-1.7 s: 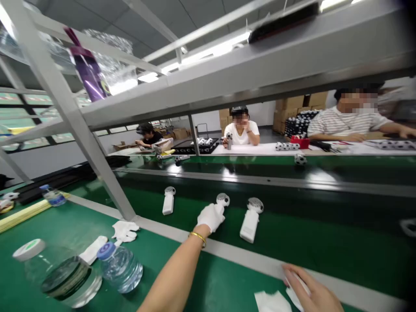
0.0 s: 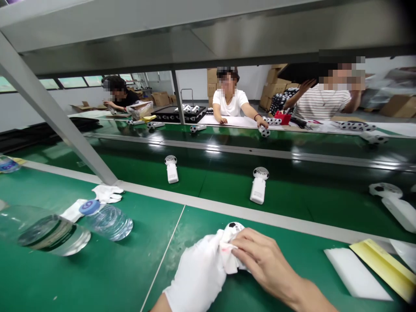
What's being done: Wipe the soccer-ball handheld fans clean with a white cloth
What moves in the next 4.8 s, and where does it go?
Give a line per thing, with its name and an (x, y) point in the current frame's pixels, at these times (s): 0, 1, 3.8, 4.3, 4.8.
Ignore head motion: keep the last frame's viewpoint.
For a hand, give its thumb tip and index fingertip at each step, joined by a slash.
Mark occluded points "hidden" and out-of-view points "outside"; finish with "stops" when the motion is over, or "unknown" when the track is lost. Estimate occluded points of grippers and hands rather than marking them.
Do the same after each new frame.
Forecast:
white soccer-ball handheld fan: (224, 247) (229, 243) (223, 256) (216, 263) (222, 255)
white cloth with pink stain: (231, 254) (261, 223) (285, 263) stops
white wiping cloth: hidden hidden (245, 232) (215, 232) (245, 213)
left hand: (222, 249)/(226, 244) (218, 255)/(223, 236) (222, 245)/(238, 259) (224, 244)/(236, 255) (227, 253)/(238, 264)
right hand: (239, 247)/(230, 249) (262, 217)/(257, 224) (223, 206)/(217, 201) (226, 210)/(215, 203) (243, 191)/(239, 189)

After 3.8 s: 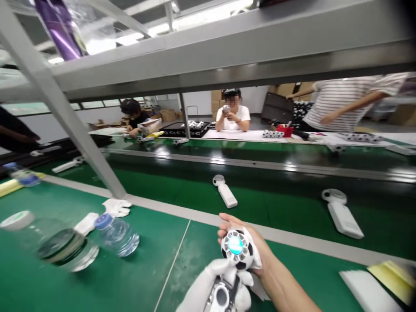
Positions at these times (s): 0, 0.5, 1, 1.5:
white soccer-ball handheld fan: (229, 273) (223, 281) (229, 273) hidden
white wiping cloth: (252, 250) (225, 247) (253, 229) (248, 232)
left hand: (228, 261)/(244, 278) (230, 261)/(243, 274) (233, 271)/(245, 284) unknown
right hand: (229, 220)/(223, 215) (231, 224)/(220, 218) (247, 205)/(243, 203) (248, 211)/(241, 209)

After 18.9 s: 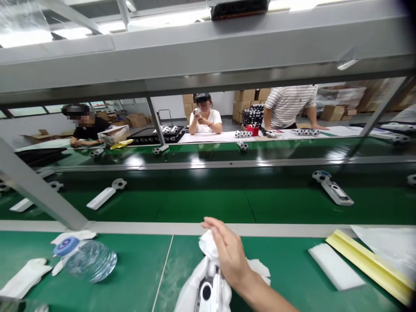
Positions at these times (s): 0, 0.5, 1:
white soccer-ball handheld fan: (209, 284) (212, 270) (215, 276)
white wiping cloth: (209, 244) (224, 230) (215, 235)
left hand: (211, 262)/(227, 277) (203, 253)/(220, 267) (214, 260)/(228, 273)
right hand: (215, 226)/(207, 218) (217, 217)/(215, 217) (206, 221)/(202, 225)

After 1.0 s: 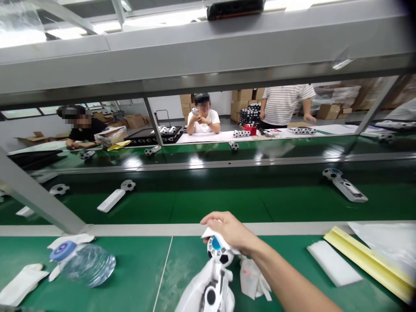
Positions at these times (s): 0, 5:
white soccer-ball handheld fan: (215, 277) (238, 196)
white soccer-ball handheld fan: (116, 197) (214, 280)
left hand: (214, 261)/(229, 274) (228, 287)/(226, 279)

